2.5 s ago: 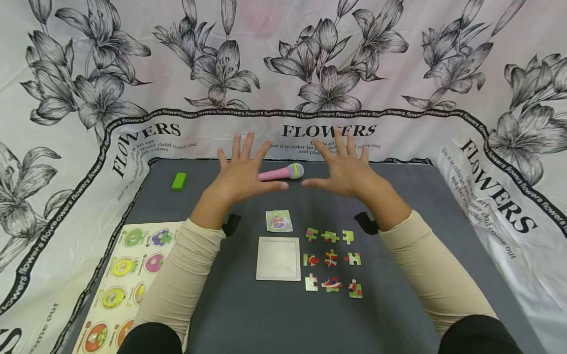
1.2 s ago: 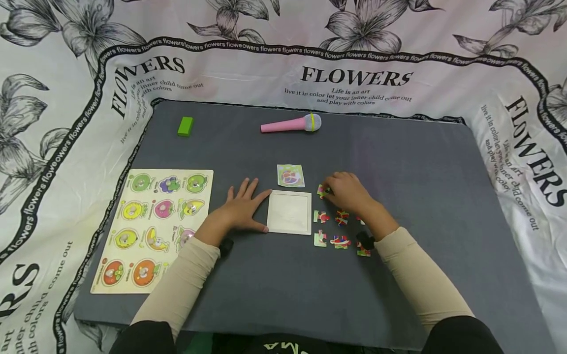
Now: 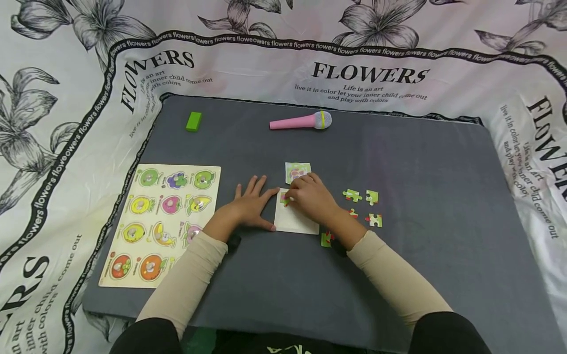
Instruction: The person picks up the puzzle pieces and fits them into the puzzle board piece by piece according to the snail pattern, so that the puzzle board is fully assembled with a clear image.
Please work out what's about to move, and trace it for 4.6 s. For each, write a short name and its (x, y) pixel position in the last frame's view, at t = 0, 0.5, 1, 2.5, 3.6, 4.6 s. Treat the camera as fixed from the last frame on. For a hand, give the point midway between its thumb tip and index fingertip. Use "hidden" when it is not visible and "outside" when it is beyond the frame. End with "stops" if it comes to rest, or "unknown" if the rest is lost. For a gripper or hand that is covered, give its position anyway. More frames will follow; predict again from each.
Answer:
green edge puzzle piece: (353, 195) (352, 195) (352, 196) (298, 200) stops
right hand: (292, 201) (328, 191) (357, 196) (303, 201) (326, 196) (377, 198)

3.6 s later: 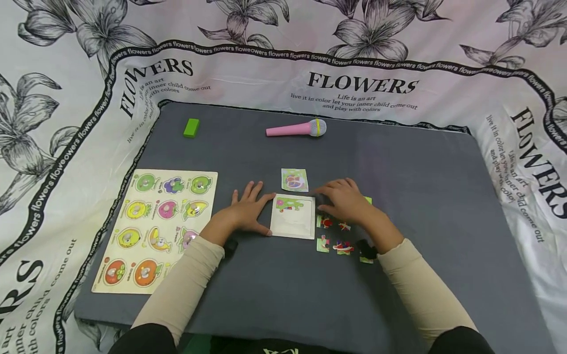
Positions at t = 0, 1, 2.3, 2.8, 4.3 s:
light green corner puzzle piece: (369, 201) (366, 202) (308, 206) stops
right hand: (321, 201) (370, 202) (313, 208) (311, 209) (328, 223)

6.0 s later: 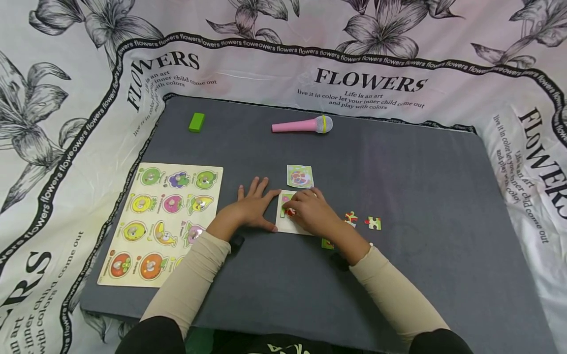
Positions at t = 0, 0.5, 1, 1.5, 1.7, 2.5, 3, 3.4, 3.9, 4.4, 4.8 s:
red multicolored four-tab puzzle piece: (351, 218) (351, 218) (351, 218) (351, 218) (351, 219) (352, 220) (348, 217) (315, 215) (301, 214) stops
right hand: (292, 213) (293, 211) (294, 210) (300, 212) (319, 212) (357, 222) (354, 218) (322, 214) (305, 215) (305, 214) (310, 214)

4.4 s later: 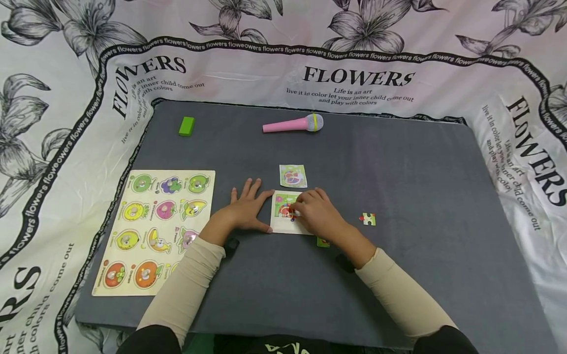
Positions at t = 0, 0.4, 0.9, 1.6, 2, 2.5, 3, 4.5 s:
pale green puzzle piece with red tab: (368, 218) (368, 218) (368, 218) (370, 218) (367, 216) (326, 210) (306, 213) (305, 212)
right hand: (298, 213) (303, 213) (355, 212) (377, 220) (375, 218) (333, 214) (313, 216) (325, 237)

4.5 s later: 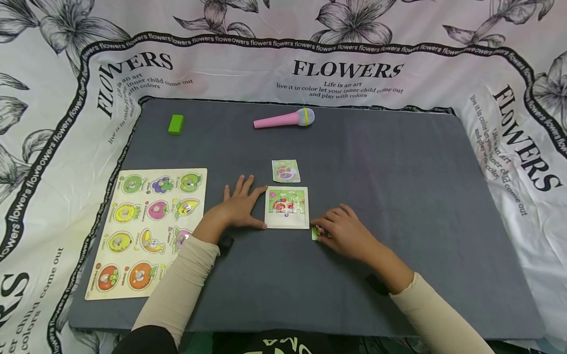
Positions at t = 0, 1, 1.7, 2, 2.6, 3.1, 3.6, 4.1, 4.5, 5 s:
pale green corner puzzle piece: (316, 233) (307, 221) (275, 217) stops
red striped edge puzzle piece: hidden hidden hidden hidden hidden hidden (336, 235) (335, 236) (321, 223) (289, 219)
right hand: (319, 231) (311, 223) (281, 218) (280, 219) (283, 221) (317, 226) (340, 236) (340, 235) (326, 225) (294, 221)

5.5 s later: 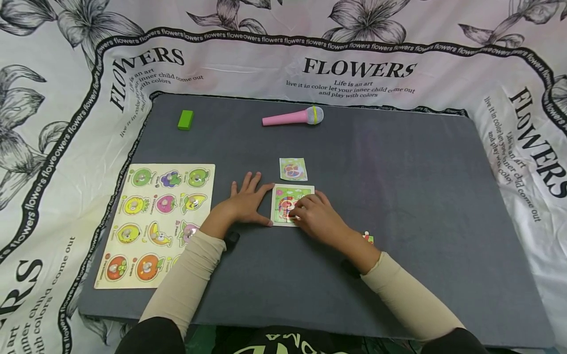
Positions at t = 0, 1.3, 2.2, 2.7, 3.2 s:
green and red corner puzzle piece: (368, 237) (367, 241) (353, 231) (312, 216) (306, 216)
right hand: (296, 218) (367, 238) (353, 231) (315, 218) (309, 219)

